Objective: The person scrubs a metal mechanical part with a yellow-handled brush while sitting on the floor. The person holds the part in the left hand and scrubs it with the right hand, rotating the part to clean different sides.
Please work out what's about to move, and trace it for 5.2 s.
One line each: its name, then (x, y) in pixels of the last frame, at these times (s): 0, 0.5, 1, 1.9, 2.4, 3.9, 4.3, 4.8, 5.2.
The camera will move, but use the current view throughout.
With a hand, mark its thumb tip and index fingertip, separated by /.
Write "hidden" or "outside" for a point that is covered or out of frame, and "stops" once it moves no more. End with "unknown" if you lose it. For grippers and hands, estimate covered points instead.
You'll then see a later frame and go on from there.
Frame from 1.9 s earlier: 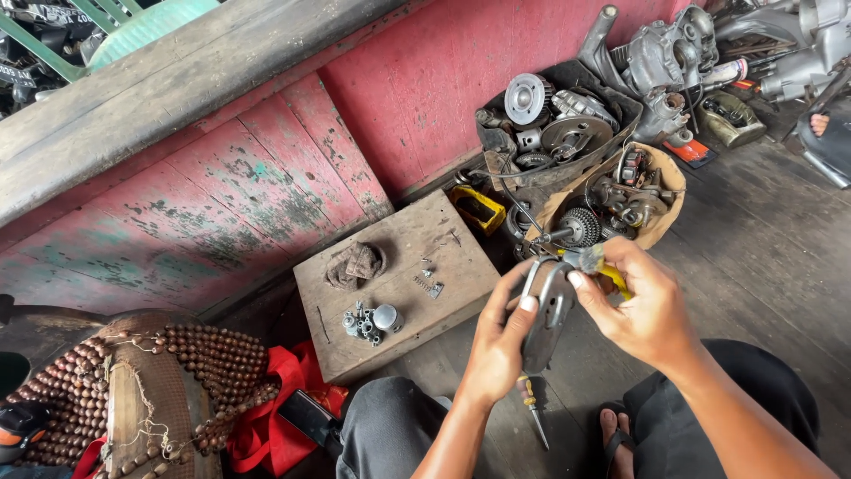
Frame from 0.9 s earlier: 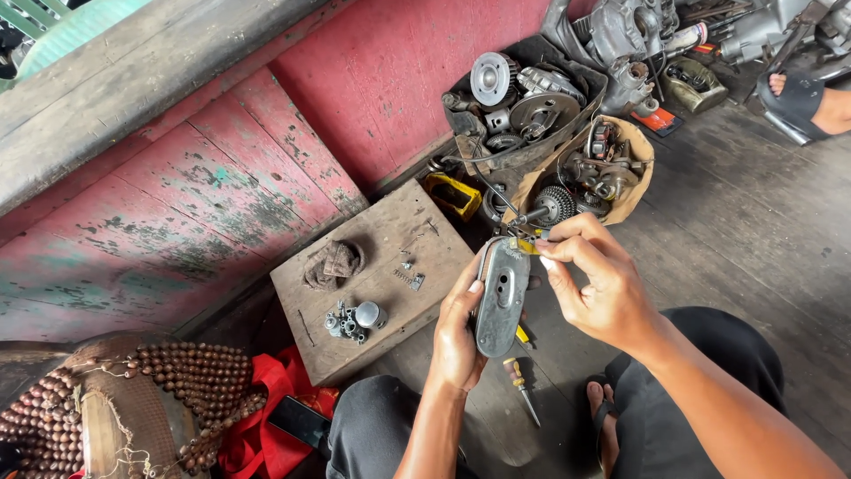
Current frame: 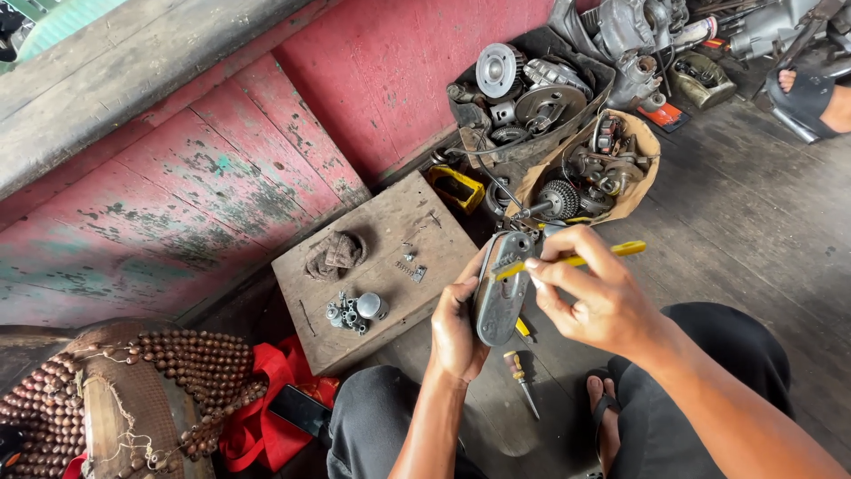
yellow-handled brush: (569, 261) (594, 245) (581, 264) (562, 285) (565, 283) (552, 297) (560, 284) (543, 314) (543, 310)
right hand: (536, 271)/(529, 277) (559, 248)/(556, 257) (543, 269)/(541, 281) (527, 295)/(527, 308) (529, 286)/(532, 300) (515, 311)/(523, 321) (525, 295)/(530, 304) (506, 328)/(519, 334) (506, 326)/(521, 333)

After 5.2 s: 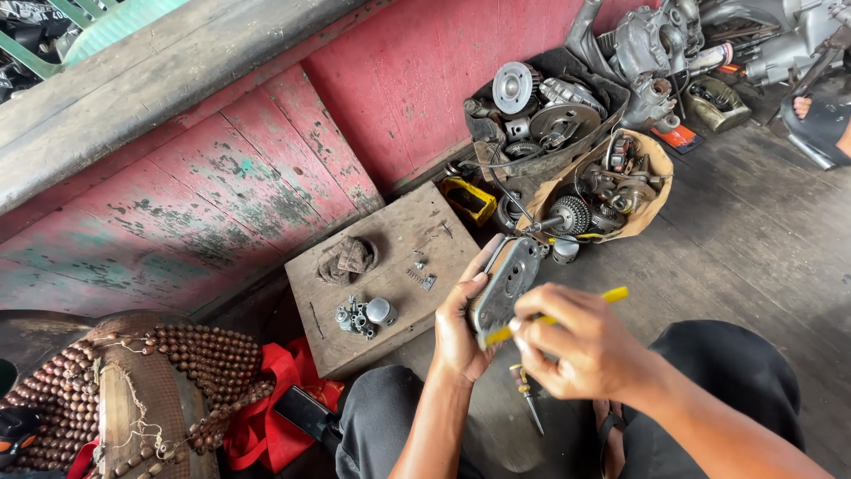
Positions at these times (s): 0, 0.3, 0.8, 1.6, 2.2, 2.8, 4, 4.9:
oval gray metal part: (505, 290) (506, 286) (501, 282) (489, 271) (486, 262) (486, 261) (452, 260) (481, 263)
yellow-handled brush: (555, 317) (548, 326) (575, 294) (571, 270) (569, 275) (562, 300) (517, 340) (530, 316)
left hand: (483, 276)/(501, 236) (482, 276)/(500, 236) (481, 275)/(491, 231) (477, 280)/(480, 229) (495, 298)/(462, 228) (464, 265)/(460, 224) (424, 265)/(448, 235) (460, 269)/(481, 252)
right hand: (517, 331)/(532, 338) (514, 338)/(521, 340) (540, 307)/(545, 316) (562, 272)/(562, 271) (555, 275)/(554, 273) (524, 311)/(526, 304) (502, 338)/(517, 341) (514, 314)/(529, 314)

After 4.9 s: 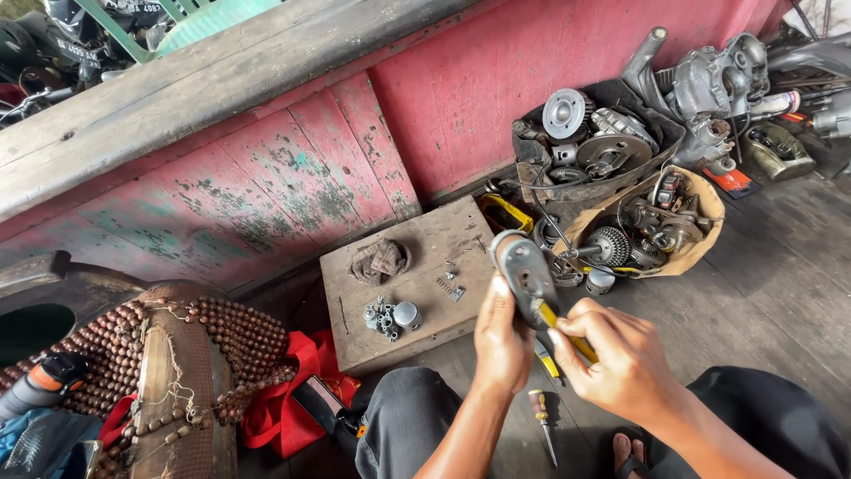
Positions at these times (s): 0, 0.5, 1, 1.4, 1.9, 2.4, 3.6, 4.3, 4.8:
oval gray metal part: (524, 278) (541, 284) (532, 282) (528, 280) (515, 272) (524, 271) (529, 272) (529, 273) (538, 275)
yellow-handled brush: (572, 335) (580, 325) (580, 328) (582, 325) (575, 327) (584, 324) stops
left hand: (503, 281)/(525, 267) (517, 286)/(545, 272) (519, 288)/(526, 266) (514, 288)/(518, 259) (497, 279)/(505, 254) (510, 282)/(513, 250) (521, 283)/(518, 259) (520, 285)/(518, 259) (529, 287)/(525, 263)
right hand: (556, 331)/(571, 333) (569, 322)/(588, 327) (568, 324)/(589, 330) (567, 323)/(585, 325) (563, 326)/(579, 329) (569, 322)/(584, 322) stops

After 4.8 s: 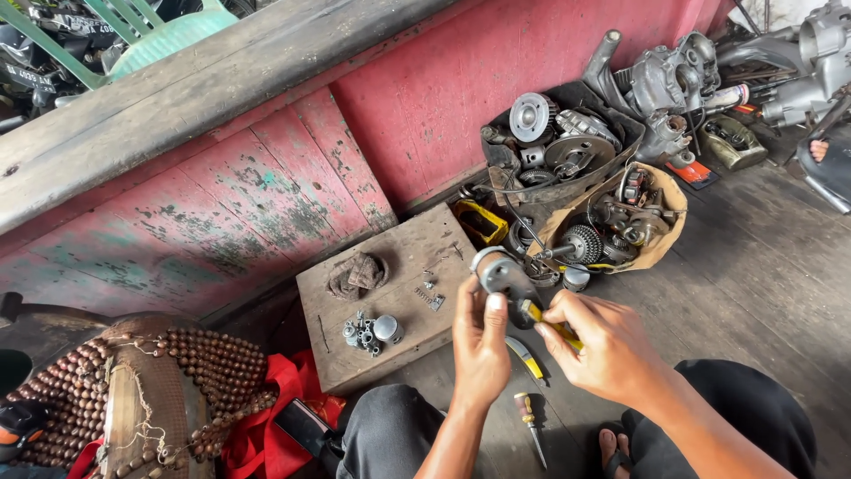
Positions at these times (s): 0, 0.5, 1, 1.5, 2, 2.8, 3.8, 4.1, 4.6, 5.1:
oval gray metal part: (507, 285) (493, 281) (510, 289) (496, 282) (502, 285) (523, 289) (503, 285) (516, 288) (505, 289) (521, 296)
yellow-handled brush: (558, 327) (560, 330) (567, 325) (561, 331) (566, 328) (571, 324) (570, 324) (568, 325) (573, 321) (578, 321)
left hand: (498, 297)/(494, 273) (483, 294)/(484, 275) (502, 300)/(501, 277) (484, 296)/(481, 272) (492, 298)/(487, 274) (519, 306)/(518, 283) (489, 301)/(471, 262) (508, 308)/(491, 271) (497, 303)/(485, 275) (519, 313)/(505, 285)
right hand: (542, 325)/(557, 325) (543, 328)/(557, 327) (547, 318)/(561, 321) (543, 330)/(556, 327) (546, 323)/(562, 324) (552, 322)/(566, 320) (552, 322)/(566, 320) (551, 325)/(564, 320) (555, 319)/(568, 316) (558, 319)/(573, 318)

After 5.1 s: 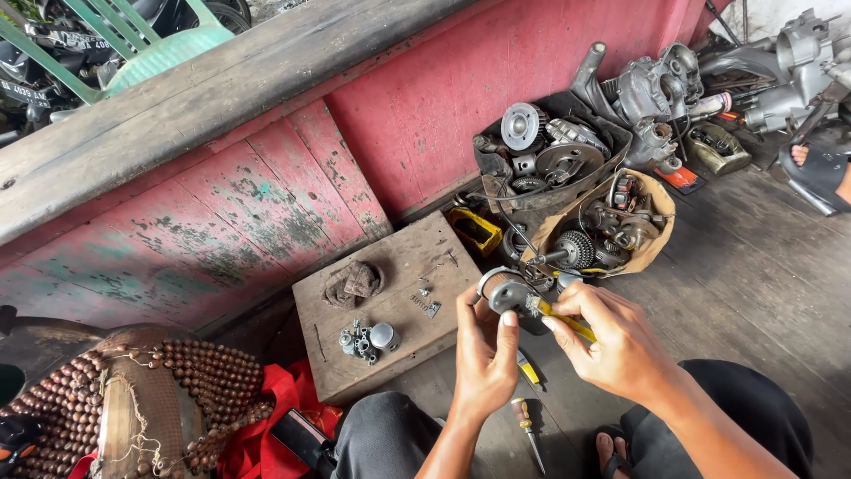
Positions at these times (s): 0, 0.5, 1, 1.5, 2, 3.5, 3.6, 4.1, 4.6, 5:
oval gray metal part: (513, 298) (497, 291) (499, 292) (513, 298) (502, 294) (498, 295) (501, 295) (492, 291) (498, 293) (502, 295)
left hand: (511, 315)/(498, 288) (487, 307)/(476, 283) (486, 307)/(475, 280) (501, 312)/(491, 289) (493, 311)/(484, 293) (488, 312)/(479, 294) (492, 313)/(481, 293) (483, 309)/(469, 289) (488, 311)/(475, 290) (494, 312)/(481, 292)
right hand: (549, 320)/(564, 318) (550, 322)/(565, 317) (556, 314)/(570, 312) (564, 311)/(572, 309) (563, 316)/(570, 309) (560, 314)/(573, 311) (560, 314)/(574, 313) (560, 318)/(574, 318) stops

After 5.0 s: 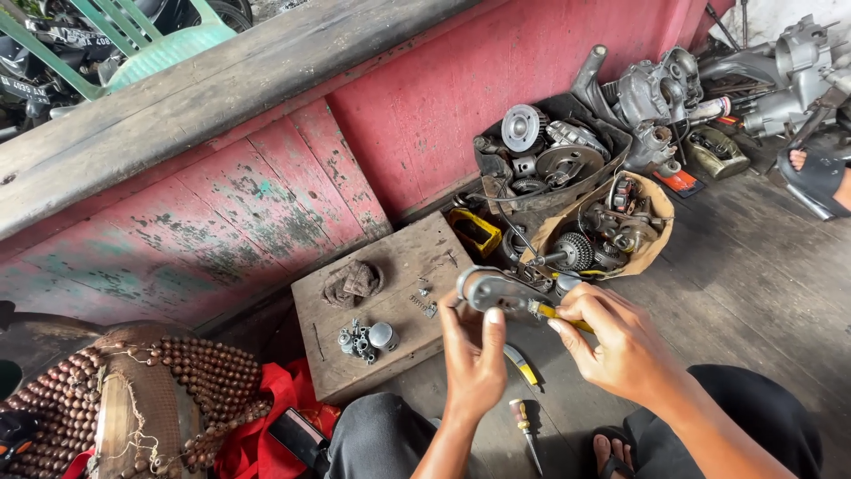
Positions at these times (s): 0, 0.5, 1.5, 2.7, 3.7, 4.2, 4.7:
left hand: (494, 311)/(482, 291) (510, 316)/(497, 296) (483, 306)/(465, 281) (482, 309)/(472, 288) (484, 309)/(476, 292) (499, 313)/(489, 296) (504, 317)/(497, 305)

